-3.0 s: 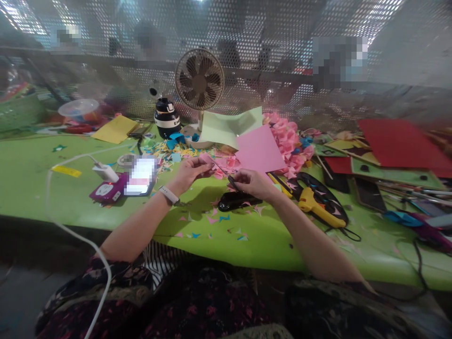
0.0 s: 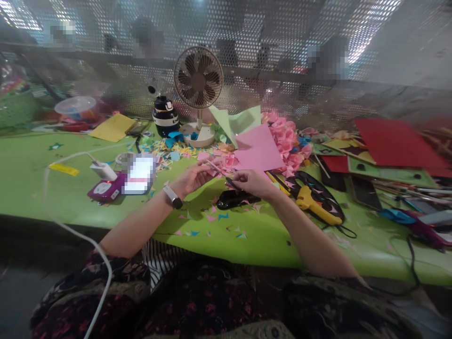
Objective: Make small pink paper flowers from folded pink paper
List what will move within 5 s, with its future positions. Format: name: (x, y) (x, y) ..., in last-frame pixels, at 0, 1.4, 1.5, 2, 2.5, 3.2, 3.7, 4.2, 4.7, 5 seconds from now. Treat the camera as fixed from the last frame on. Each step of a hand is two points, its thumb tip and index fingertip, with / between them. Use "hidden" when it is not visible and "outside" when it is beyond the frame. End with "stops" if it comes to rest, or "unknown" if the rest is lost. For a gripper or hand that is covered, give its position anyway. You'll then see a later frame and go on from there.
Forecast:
small dark-handled scissors: (226, 176) (239, 173) (237, 174) hidden hidden hidden hidden hidden hidden hidden
small folded pink paper piece: (211, 167) hidden hidden hidden (221, 170) stops
left hand: (213, 167)/(215, 156) (208, 171)/(206, 164) (208, 171)/(206, 164) (206, 169)/(206, 163) (219, 173)/(219, 171) (220, 171)/(221, 174) (226, 177)/(219, 180) (225, 180)/(220, 181) stops
right hand: (224, 185)/(235, 187) (241, 178)/(246, 179) (243, 182)/(246, 180) (230, 184)/(231, 183) (226, 171)/(228, 173) (225, 167)/(226, 168) (227, 168)/(227, 167) (224, 164)/(229, 172) (222, 162)/(229, 176) (221, 167)/(226, 174)

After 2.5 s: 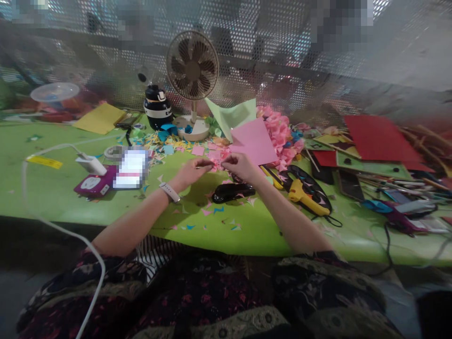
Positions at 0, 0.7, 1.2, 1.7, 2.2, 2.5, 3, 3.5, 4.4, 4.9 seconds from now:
small folded pink paper piece: (217, 164) (216, 162) (216, 164) (218, 163) (219, 164) (218, 165) (216, 163) (216, 162) (211, 163) (208, 159)
left hand: (214, 167)/(214, 165) (216, 165)/(217, 168) (222, 170)/(215, 174) (221, 173)/(215, 175) (222, 176)/(217, 177) (220, 176)/(217, 175) (218, 168)/(215, 169) (214, 163)/(214, 164) (211, 163)/(211, 163) (210, 158)/(210, 160)
right hand: (222, 165)/(223, 166) (221, 161)/(222, 162) (223, 162)/(222, 161) (220, 157)/(225, 166) (218, 156)/(224, 169) (217, 160)/(222, 167) (221, 161)/(218, 159) (228, 154)/(224, 153) (236, 167)/(235, 164) (234, 155)/(233, 150)

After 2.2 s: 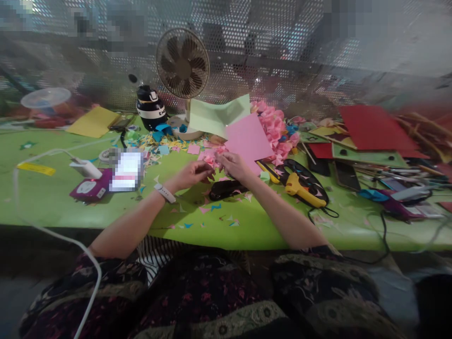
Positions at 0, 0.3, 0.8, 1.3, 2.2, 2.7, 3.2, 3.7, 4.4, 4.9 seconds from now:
small folded pink paper piece: (214, 162) (213, 162) (211, 160) (211, 160) (206, 161) stops
thin blue pen-like tool: hidden hidden hidden hidden hidden (232, 146) (220, 157) (216, 158) stops
left hand: (217, 174)/(213, 174) (215, 173)/(213, 173) (213, 166)/(211, 167) (209, 161)/(208, 162) (206, 161)/(206, 162) (205, 156)/(205, 158) (205, 155)/(204, 156) (206, 156)/(204, 155) (206, 157)/(204, 159) (204, 155)/(200, 161)
right hand: (212, 154)/(220, 167) (211, 158)/(217, 165) (216, 158)/(213, 157) (222, 151)/(219, 150) (232, 164)/(231, 161) (229, 152)/(228, 147) (218, 162)/(213, 159) (217, 162)/(212, 161) (215, 165)/(209, 165) (210, 167)/(207, 161)

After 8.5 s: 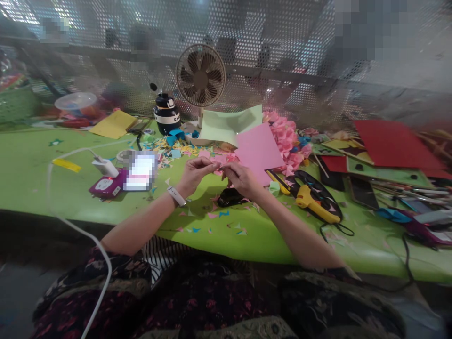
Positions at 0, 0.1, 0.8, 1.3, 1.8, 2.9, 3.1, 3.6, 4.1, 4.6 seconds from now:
small folded pink paper piece: (219, 167) (217, 166) (209, 165) (217, 167) (218, 166) (218, 162) (221, 164) (221, 166) (221, 167) (217, 165)
thin blue pen-like tool: (225, 169) (225, 169) (244, 160) (231, 171) (232, 170) (231, 166) (231, 166) (229, 168) stops
left hand: (220, 166)/(213, 168) (218, 164)/(211, 168) (213, 158)/(208, 165) (218, 165)/(215, 168) (217, 160)/(219, 163) (219, 164)/(218, 163) (220, 166)/(219, 164) (221, 167)/(219, 167) (221, 167)/(218, 168) (219, 164)/(215, 167)
right hand: (222, 170)/(219, 173) (223, 169)/(220, 173) (231, 161)/(234, 165) (216, 174)/(218, 178) (219, 171)/(226, 175) (224, 164)/(235, 177) (223, 165)/(235, 177) (223, 167)/(234, 180) (225, 170)/(228, 182) (221, 170)/(219, 172)

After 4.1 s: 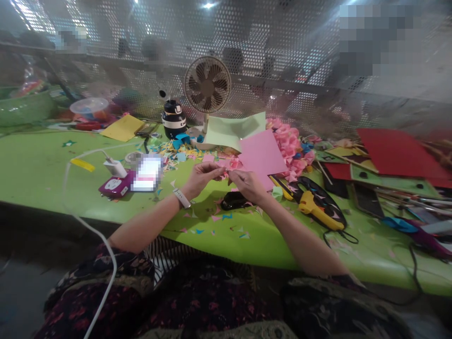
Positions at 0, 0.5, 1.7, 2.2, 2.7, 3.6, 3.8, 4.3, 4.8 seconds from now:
right hand: (229, 173)/(232, 185) (226, 173)/(223, 175) (226, 174)/(221, 173) (226, 173)/(221, 174) (223, 177)/(220, 175) (225, 174)/(221, 173) stops

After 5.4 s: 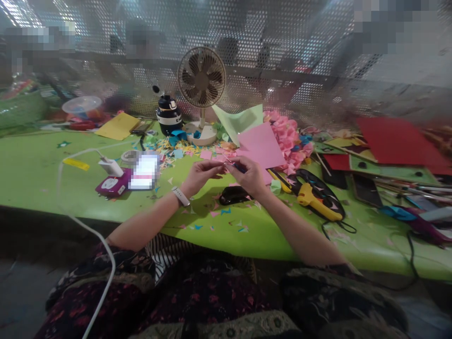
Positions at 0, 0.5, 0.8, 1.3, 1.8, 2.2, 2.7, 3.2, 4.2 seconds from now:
left hand: (224, 168)/(224, 166) (224, 170)/(225, 167) (225, 170)/(225, 168) (225, 169)/(222, 170) (225, 170)/(223, 170) (225, 169)/(224, 167) (225, 171)/(221, 170) (225, 172)/(225, 167) (225, 175)/(221, 174)

